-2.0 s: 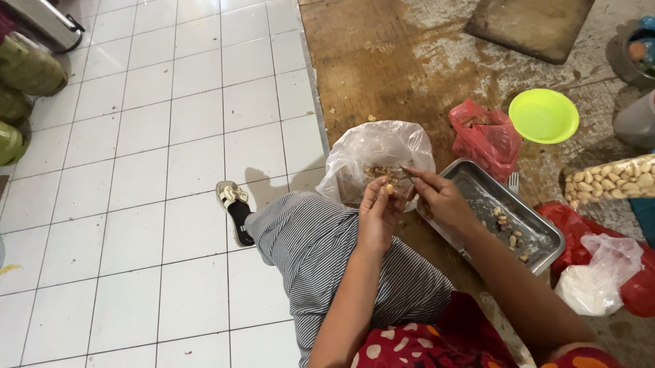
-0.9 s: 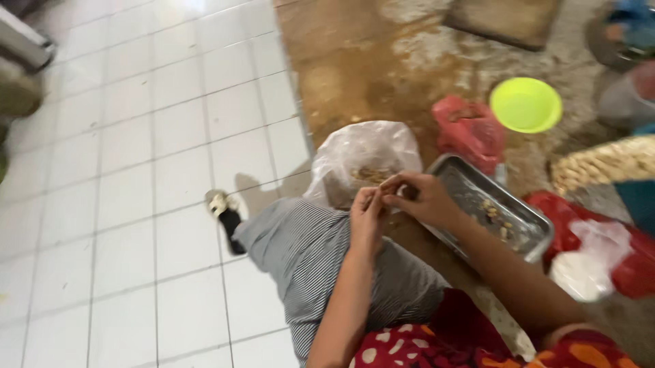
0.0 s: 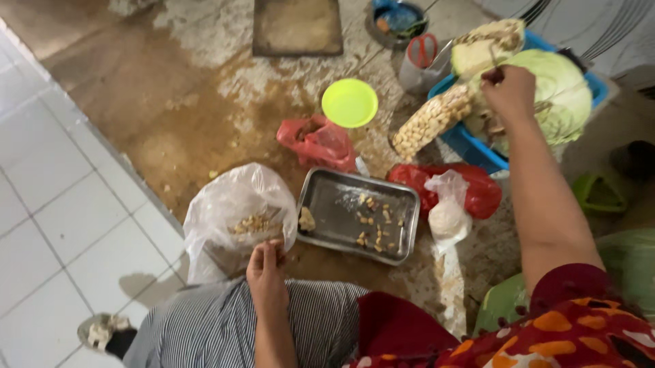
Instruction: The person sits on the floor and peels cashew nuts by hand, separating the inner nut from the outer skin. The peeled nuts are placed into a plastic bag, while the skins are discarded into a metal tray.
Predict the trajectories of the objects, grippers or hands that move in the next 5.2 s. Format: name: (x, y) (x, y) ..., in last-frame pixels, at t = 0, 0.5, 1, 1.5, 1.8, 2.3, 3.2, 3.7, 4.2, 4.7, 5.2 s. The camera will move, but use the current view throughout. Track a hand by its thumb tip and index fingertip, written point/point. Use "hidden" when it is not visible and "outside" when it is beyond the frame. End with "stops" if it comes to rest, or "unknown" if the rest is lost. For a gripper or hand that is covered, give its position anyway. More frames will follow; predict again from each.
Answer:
small dark-handled knife: (494, 67) (420, 141) (366, 195) (365, 198) (373, 174) (379, 164) (461, 114) (380, 213) (364, 226) (318, 211) (283, 232)
small pale nut: hidden hidden hidden hidden hidden hidden hidden hidden hidden (307, 237) (273, 229)
left hand: (265, 246)/(279, 247) (257, 249)/(278, 264) (252, 251)/(275, 255) (254, 250)/(274, 251) (253, 250)/(273, 249) (252, 252)/(272, 250) (259, 248)/(276, 249) (280, 247)/(284, 246) (280, 245)/(285, 245) (300, 239)/(304, 236) (268, 237)/(269, 233)
right hand: (480, 79)/(482, 73) (373, 179)/(383, 174) (367, 204)/(367, 195) (357, 208)/(358, 200) (365, 190)/(359, 196) (370, 189)/(367, 183) (439, 115)/(448, 119) (378, 222)/(376, 215) (358, 233)/(358, 226) (311, 235)/(305, 232) (289, 241)/(269, 226)

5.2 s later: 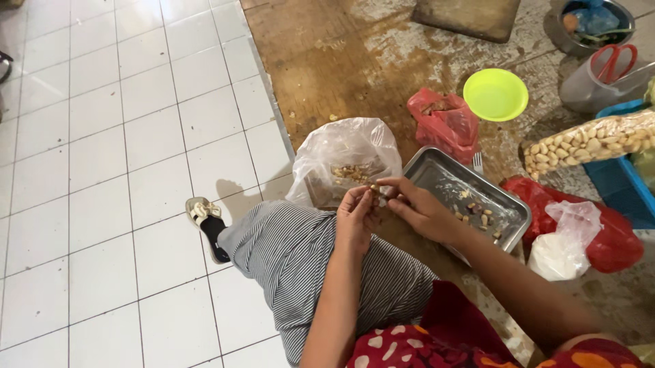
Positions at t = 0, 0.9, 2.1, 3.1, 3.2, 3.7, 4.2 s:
small dark-handled knife: (389, 193) (377, 192) (381, 191) (381, 165) (370, 178) (367, 191) (369, 190)
small pale nut: (375, 188) (362, 188) (370, 189) (358, 186) stops
left hand: (367, 193)/(369, 190) (361, 192)/(362, 190) (369, 197)/(369, 188) (352, 188)/(354, 184) (352, 187)/(354, 184) (354, 188)/(358, 186) (356, 189)/(360, 188)
right hand: (391, 204)/(379, 182) (383, 200)/(371, 187) (387, 202)/(378, 184) (381, 173)/(378, 166) (377, 188)/(370, 174) (375, 200)/(366, 181) (377, 201)/(368, 184)

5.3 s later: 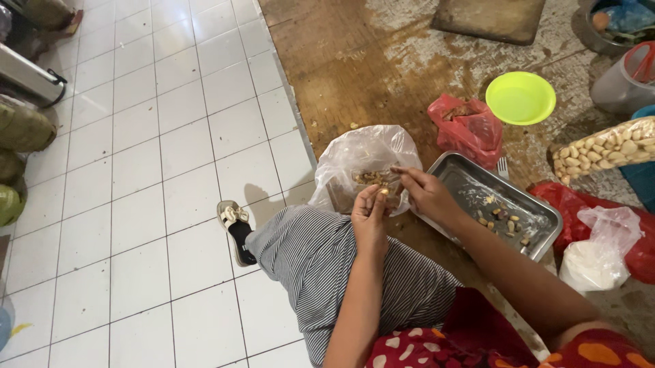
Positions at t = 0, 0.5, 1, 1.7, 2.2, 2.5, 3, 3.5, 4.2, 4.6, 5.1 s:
small dark-handled knife: (400, 172) (399, 196) outside outside (488, 217) (489, 231) (486, 242) (430, 228) (401, 224) stops
small pale nut: hidden hidden hidden hidden hidden hidden hidden (415, 240) (386, 222) stops
left hand: (381, 195)/(379, 189) (374, 203)/(376, 205) (372, 208)/(384, 212) (373, 217)/(383, 227) (377, 223)/(384, 231) (396, 226)/(403, 226) (398, 238)/(404, 235) (405, 242)/(406, 239) (386, 230)/(385, 218) stops
right hand: (402, 181)/(391, 172) (384, 206)/(387, 199) outside outside (476, 225)/(479, 217) (483, 245)/(483, 235) (483, 255)/(480, 246) (422, 246)/(417, 235) (408, 236)/(393, 219) (409, 238)/(393, 221) (403, 236)/(393, 222)

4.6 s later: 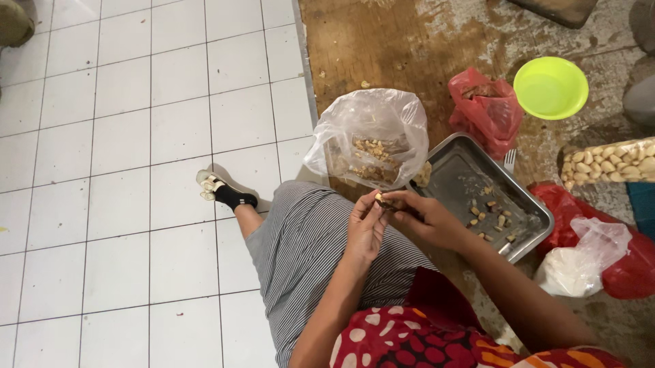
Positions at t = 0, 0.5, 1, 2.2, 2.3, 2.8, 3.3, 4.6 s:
small dark-handled knife: (393, 203) (390, 203) (389, 199) (387, 198) (386, 199) (386, 198) (389, 194) (412, 139)
right hand: (399, 217)/(386, 197) (393, 214)/(385, 198) (392, 209)/(386, 194) (394, 207)/(384, 192) (394, 208)/(385, 192) (395, 210)/(385, 191) (393, 202)/(386, 193) (397, 138)/(396, 137)

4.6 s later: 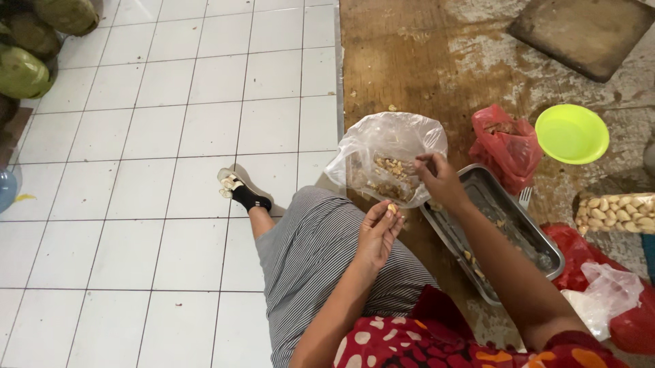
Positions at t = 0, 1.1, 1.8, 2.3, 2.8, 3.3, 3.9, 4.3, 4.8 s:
small dark-handled knife: (430, 165) (398, 213) (398, 212) (416, 206) (404, 216) (402, 215) (419, 169) (436, 155) (430, 166)
right hand: (415, 162)/(414, 161) (403, 226)/(398, 209) (404, 223)/(397, 207) (420, 216)/(409, 203) (410, 228)/(401, 208) (411, 226)/(405, 208) (404, 171)/(406, 158) (415, 161)/(429, 163) (410, 174)/(419, 180)

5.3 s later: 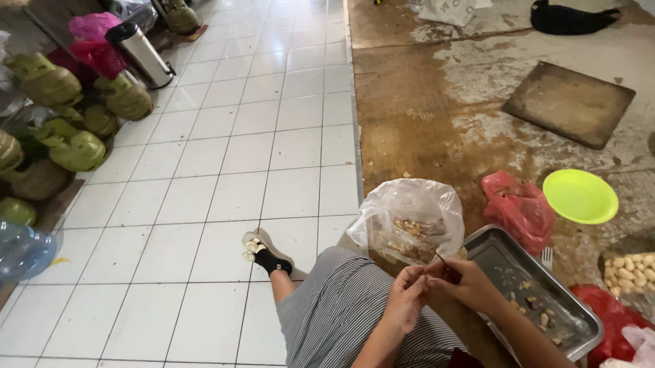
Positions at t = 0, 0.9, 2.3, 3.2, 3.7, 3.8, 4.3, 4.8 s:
small dark-handled knife: (446, 267) outside (560, 311) (457, 291) (436, 292) stops
small pale nut: hidden hidden (535, 310) (426, 293) (423, 287) stops
left hand: (422, 274)/(422, 268) (394, 284)/(402, 281) (397, 287)/(413, 290) (421, 294)/(424, 289) stops
right hand: (433, 282)/(429, 272) outside (533, 310)/(531, 305) (443, 305)/(439, 280) (441, 306)/(432, 281) (441, 306)/(433, 282) (440, 305)/(432, 283) (444, 306)/(435, 289)

